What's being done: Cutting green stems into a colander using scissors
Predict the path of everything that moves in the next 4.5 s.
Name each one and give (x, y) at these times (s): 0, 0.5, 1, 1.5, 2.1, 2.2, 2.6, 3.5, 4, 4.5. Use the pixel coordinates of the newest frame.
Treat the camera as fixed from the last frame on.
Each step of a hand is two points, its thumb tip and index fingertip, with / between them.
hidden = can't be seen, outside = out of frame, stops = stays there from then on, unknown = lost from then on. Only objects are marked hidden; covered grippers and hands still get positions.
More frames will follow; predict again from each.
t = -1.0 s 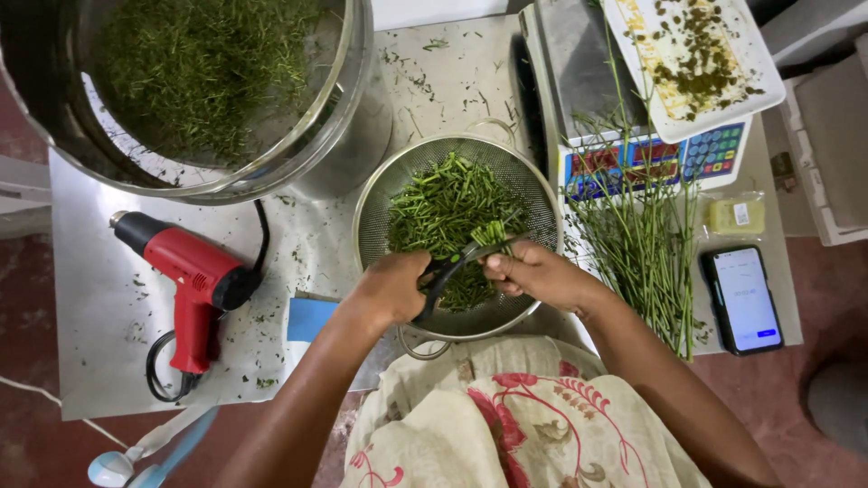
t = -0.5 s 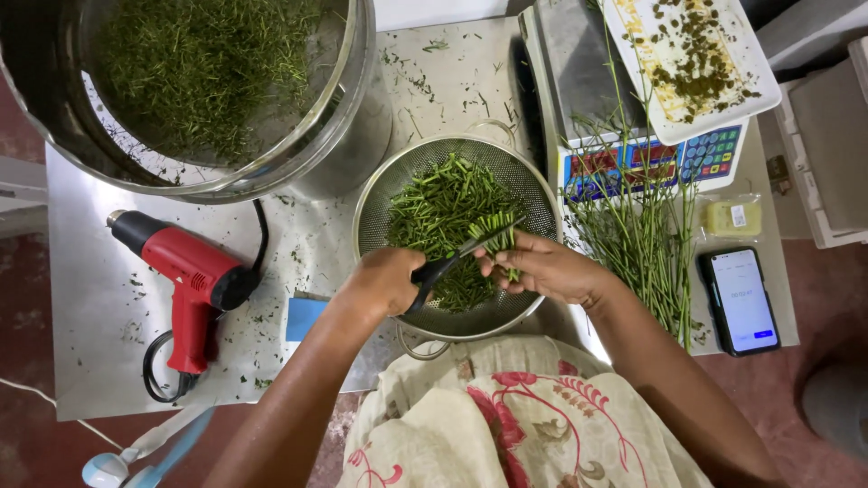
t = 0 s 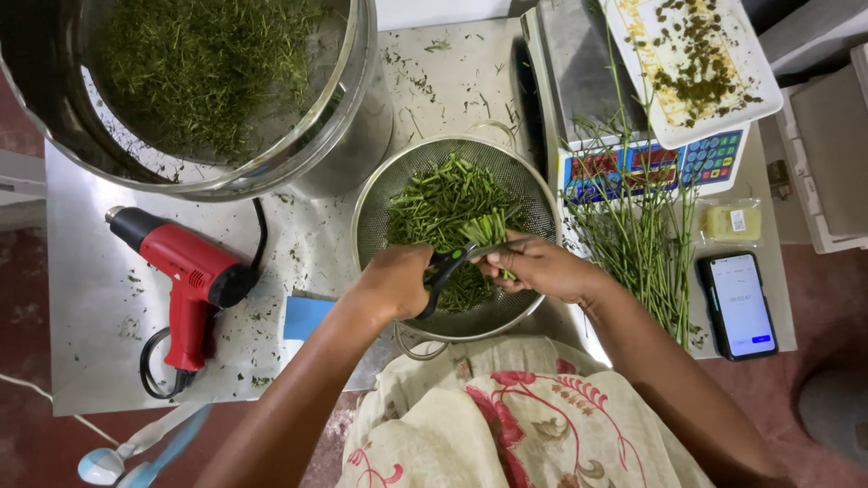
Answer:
black-handled scissors: (456, 262) (451, 260) (454, 264) (452, 264) (460, 253) (459, 253) (456, 252) (455, 257) (454, 258) (425, 229)
small bunch of green stems: (494, 240) (488, 231) (486, 243) (480, 244) (484, 248) (486, 250) (484, 252) (482, 254) (479, 250) (495, 233)
left hand: (425, 292)/(426, 278) (443, 292)/(430, 288) (447, 296)/(432, 293) (452, 294)/(437, 286) (451, 289)/(435, 290) (445, 282)/(432, 286) (451, 286)/(442, 286) (464, 291)/(443, 296) (469, 291)/(450, 292) (450, 253)/(444, 260)
right hand: (490, 257)/(486, 262) (485, 237)/(478, 255) (480, 249)/(480, 266) (473, 253)/(481, 268) (474, 248)/(484, 260) (475, 244)/(484, 257) (475, 234)/(473, 246) (475, 241)/(479, 251) (484, 260)/(488, 255) (497, 242)/(492, 233)

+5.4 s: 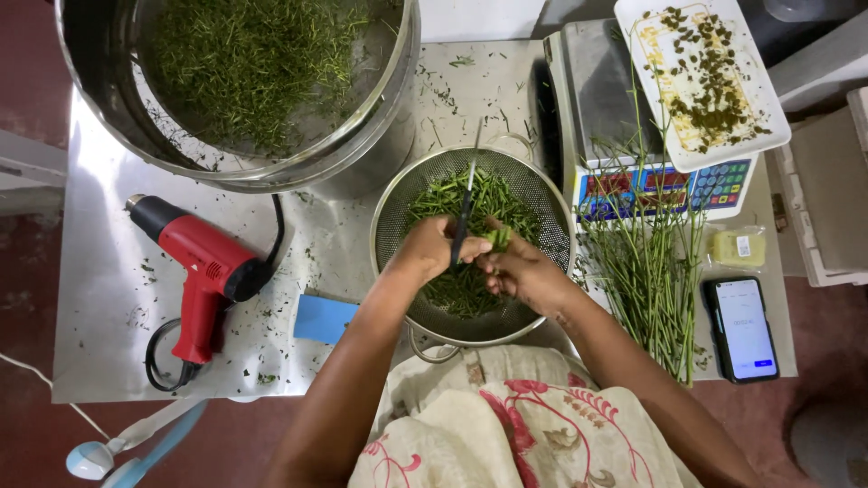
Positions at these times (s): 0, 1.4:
small bunch of green stems: (496, 240) (493, 260)
left hand: (489, 248)/(471, 249) (490, 237)/(478, 229)
right hand: (493, 260)/(487, 219) (504, 255)/(481, 244)

